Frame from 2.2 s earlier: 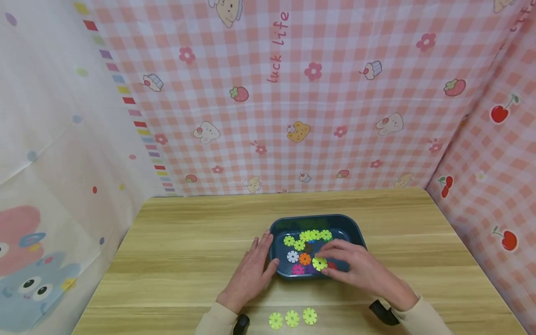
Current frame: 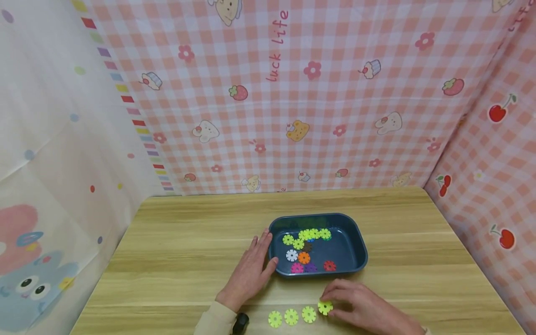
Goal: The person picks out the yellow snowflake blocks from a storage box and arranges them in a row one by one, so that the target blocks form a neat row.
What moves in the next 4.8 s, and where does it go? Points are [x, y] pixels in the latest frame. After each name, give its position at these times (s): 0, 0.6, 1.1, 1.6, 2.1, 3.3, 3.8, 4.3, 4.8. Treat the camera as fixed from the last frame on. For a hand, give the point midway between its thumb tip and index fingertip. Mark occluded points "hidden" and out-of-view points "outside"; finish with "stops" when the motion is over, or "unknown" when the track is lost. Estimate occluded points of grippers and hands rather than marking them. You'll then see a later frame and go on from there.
right hand: [319, 304] [317, 307] [317, 307] [317, 307] [317, 278] [298, 224] [292, 229] [292, 236] [292, 241]

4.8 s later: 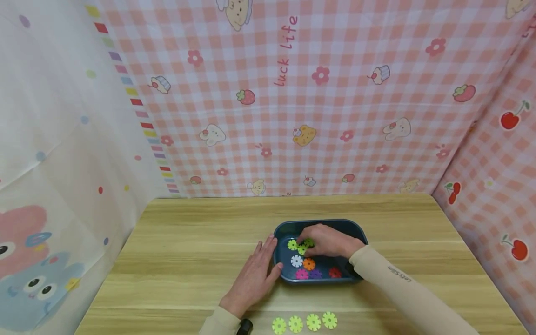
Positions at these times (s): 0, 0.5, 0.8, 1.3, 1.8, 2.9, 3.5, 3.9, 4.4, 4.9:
yellow snowflake block: [302, 249] [303, 249] [304, 248] [306, 241] [309, 240] [328, 251] [340, 267] [346, 277] [353, 291] [350, 309]
right hand: [297, 246] [298, 247] [299, 246] [302, 240] [305, 240] [323, 251] [334, 266] [339, 275] [345, 288] [342, 303]

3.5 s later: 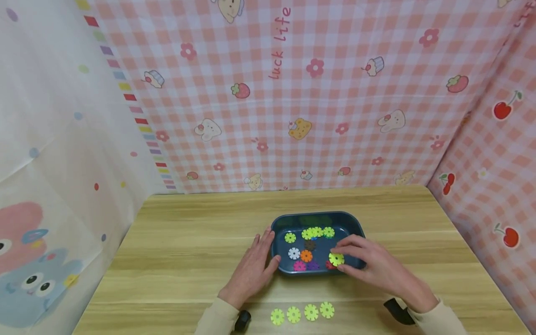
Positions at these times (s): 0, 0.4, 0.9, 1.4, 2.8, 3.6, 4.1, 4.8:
yellow snowflake block: [336, 259] [341, 268] [348, 281] [346, 299] [342, 309] stops
right hand: [331, 258] [335, 266] [341, 279] [338, 294] [333, 303] [320, 241] [304, 224] [291, 228]

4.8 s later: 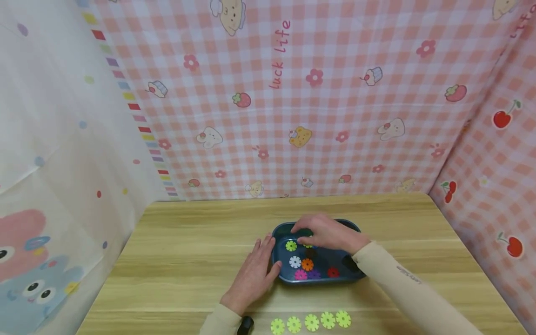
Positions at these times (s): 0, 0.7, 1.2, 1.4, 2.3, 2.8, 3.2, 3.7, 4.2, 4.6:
right hand: [292, 235] [288, 239] [287, 242] [286, 243] [287, 247] [287, 247] [287, 247] [288, 249] [290, 243] [293, 238]

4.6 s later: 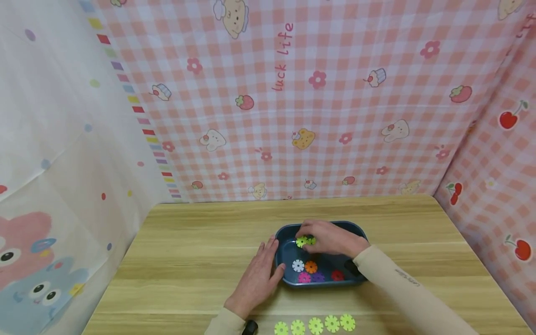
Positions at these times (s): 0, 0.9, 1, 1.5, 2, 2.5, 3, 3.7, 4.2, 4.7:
yellow snowflake block: [301, 242] [312, 242] [313, 244] [327, 249] [338, 263] [350, 274] [357, 286] [364, 305] [365, 312] [365, 317]
right hand: [297, 240] [307, 241] [309, 242] [321, 249] [332, 261] [341, 271] [349, 283] [355, 301] [355, 310] [354, 313]

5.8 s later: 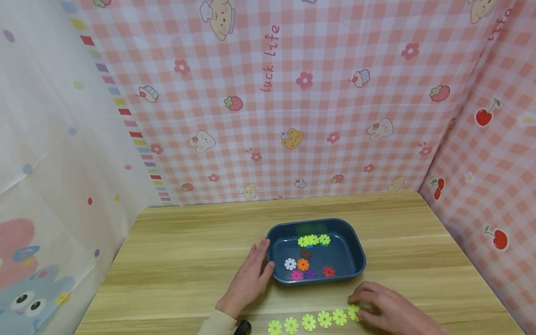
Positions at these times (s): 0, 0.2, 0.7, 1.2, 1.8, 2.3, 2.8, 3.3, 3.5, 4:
right hand: [346, 303] [345, 294] [340, 265] [326, 240] [310, 226] [301, 230] [300, 239] [297, 240] [301, 238] [301, 243]

